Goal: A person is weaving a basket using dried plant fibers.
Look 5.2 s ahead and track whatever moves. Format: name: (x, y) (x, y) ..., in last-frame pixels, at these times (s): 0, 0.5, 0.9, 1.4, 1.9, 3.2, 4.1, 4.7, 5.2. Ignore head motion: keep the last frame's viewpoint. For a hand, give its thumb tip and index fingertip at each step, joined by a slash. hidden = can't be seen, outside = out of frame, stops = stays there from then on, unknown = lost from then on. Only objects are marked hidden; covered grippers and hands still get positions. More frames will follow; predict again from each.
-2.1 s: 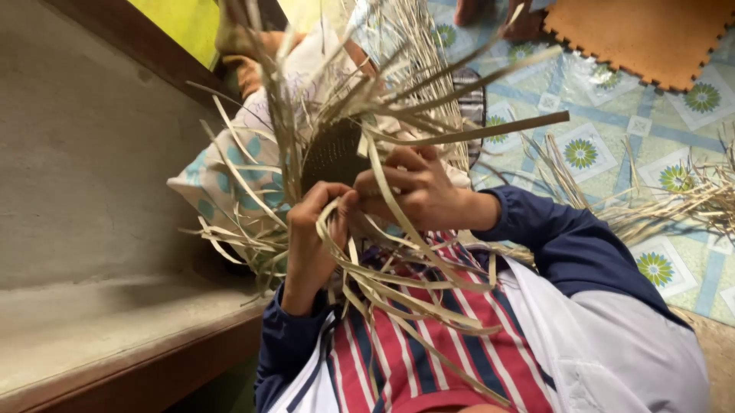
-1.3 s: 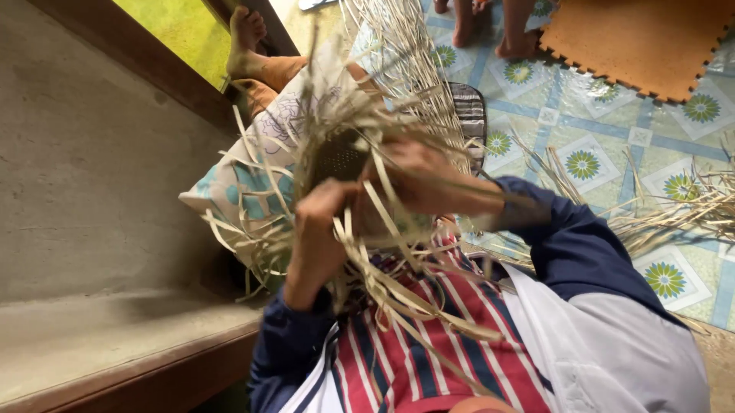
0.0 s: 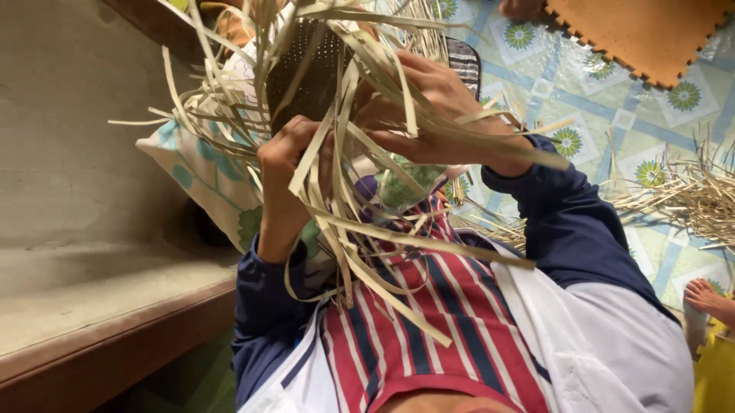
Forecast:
partly woven straw basket with loose strands: (316, 86) (334, 72) (340, 69) (333, 72) (337, 77) (338, 74) (344, 75) (360, 82) (362, 67)
left hand: (334, 134)/(335, 131) (340, 147)/(341, 117) (345, 120)/(344, 125) (330, 121)/(331, 132) (274, 136)/(325, 129) (355, 133)/(333, 115) (296, 167)/(275, 165) (356, 137)/(349, 82) (379, 106)/(377, 107)
right hand: (365, 133)/(361, 127) (358, 124)/(350, 113) (360, 127)/(347, 96) (351, 114)/(367, 120) (362, 113)/(378, 121) (407, 107)/(405, 105) (364, 135)/(367, 135) (384, 140)/(388, 102) (388, 115)/(390, 99)

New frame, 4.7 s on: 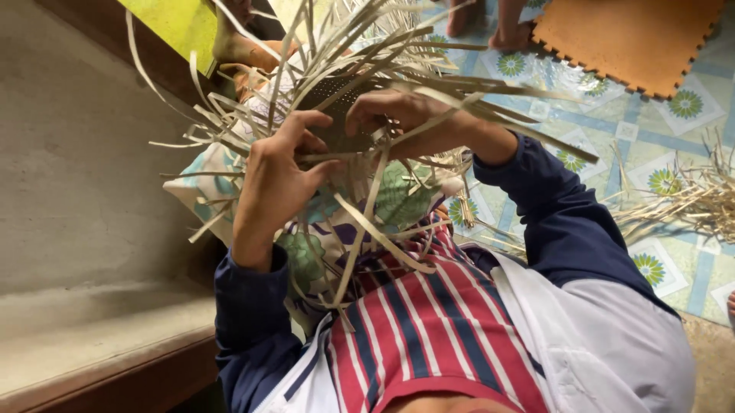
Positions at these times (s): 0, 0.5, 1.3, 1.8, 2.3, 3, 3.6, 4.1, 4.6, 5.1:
partly woven straw basket with loose strands: (339, 120) (340, 108) (334, 117) (326, 120) (329, 128) (326, 124) (328, 124) (331, 122) (333, 126) (325, 131)
left hand: (341, 168)/(329, 122) (358, 140)/(357, 141) (359, 153)/(351, 146) (339, 149)/(335, 162) (338, 146)/(330, 160) (335, 158)/(326, 162) (350, 165)/(350, 158) (347, 166)/(347, 145) (350, 161)/(351, 156) (333, 155)/(328, 162)
right hand: (364, 168)/(366, 135) (367, 146)/(368, 132) (365, 142)/(364, 136) (358, 135)/(346, 134) (347, 168)/(345, 164) (349, 152)/(348, 158) (355, 135)/(355, 139) (366, 141)/(359, 139) (362, 137)/(360, 132) (353, 151)/(372, 156)

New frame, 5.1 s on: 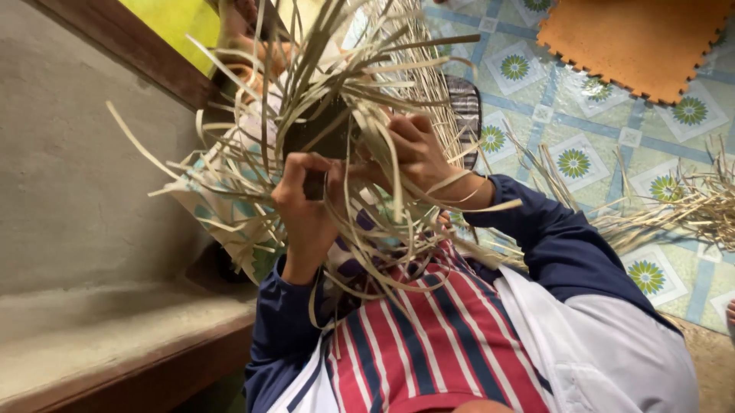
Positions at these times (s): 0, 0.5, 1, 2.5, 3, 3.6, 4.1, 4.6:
left hand: (335, 162)/(330, 169) (344, 159)/(329, 162) (356, 171)/(346, 172) (365, 168)/(360, 159) (352, 173)/(347, 168) (348, 169)/(331, 165) (346, 171)/(320, 173) (359, 181)/(337, 181)
right hand: (355, 158)/(374, 163) (360, 169)/(349, 168) (366, 155)/(364, 163) (360, 161)/(359, 142) (354, 158)/(351, 143) (367, 167)/(363, 162) (360, 186)/(359, 172) (361, 163)/(368, 165)

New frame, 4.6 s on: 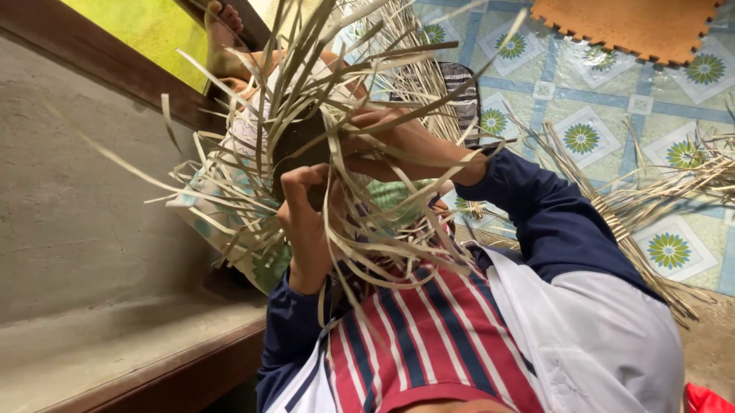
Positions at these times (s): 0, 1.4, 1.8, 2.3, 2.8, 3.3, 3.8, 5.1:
left hand: (340, 178)/(318, 180) (345, 169)/(347, 164) (346, 169)/(342, 167) (338, 173)/(333, 178) (333, 172)/(323, 187) (333, 176)/(318, 191) (346, 175)/(349, 173) (342, 179)/(334, 179)
right hand: (342, 160)/(350, 160) (359, 155)/(347, 140) (352, 156)/(347, 149) (347, 154)/(353, 150) (356, 179)/(356, 179) (356, 171)/(345, 168) (356, 144)/(344, 133) (340, 158)/(341, 157)

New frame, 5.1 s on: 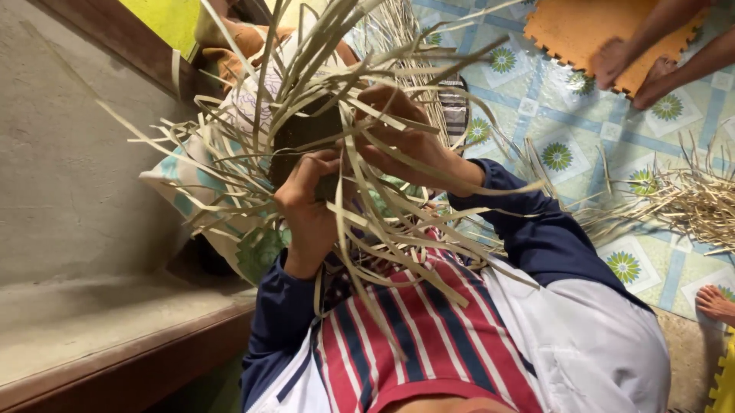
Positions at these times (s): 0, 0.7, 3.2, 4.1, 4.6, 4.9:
partly woven straw basket with loose strands: (316, 138) (321, 143) (324, 147) (334, 136) (331, 137) (322, 134)
left hand: (351, 164)/(343, 164) (337, 164)/(324, 170) (229, 153)/(238, 163) (224, 175)/(220, 165) (336, 151)/(320, 145) (336, 149)/(318, 146)
right hand: (351, 142)/(351, 142) (362, 169)/(352, 167) (326, 215)/(321, 211) (339, 218)/(327, 215) (371, 241)/(354, 244) (361, 187)/(355, 191)

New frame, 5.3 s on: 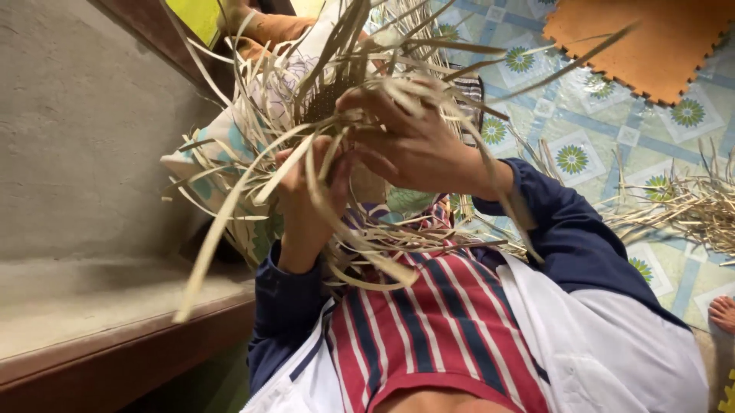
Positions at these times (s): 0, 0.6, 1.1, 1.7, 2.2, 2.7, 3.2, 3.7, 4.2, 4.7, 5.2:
left hand: (354, 153)/(341, 151) (355, 161)/(345, 149) (352, 164)/(333, 151) (325, 144)/(321, 155) (324, 148)/(312, 153) (330, 145)/(301, 150) (340, 154)/(311, 145) (350, 165)/(327, 158) (342, 156)/(343, 148) (345, 154)/(338, 154) (340, 155)/(332, 159)
right hand: (356, 146)/(355, 140) (362, 160)/(351, 170) (340, 129)/(339, 126) (325, 136)/(331, 127) (338, 166)/(333, 159) (339, 171)/(339, 152) (341, 155)/(341, 152) (327, 99)/(336, 59) (369, 156)/(379, 148) (353, 157)/(356, 151) (338, 138)/(341, 132)

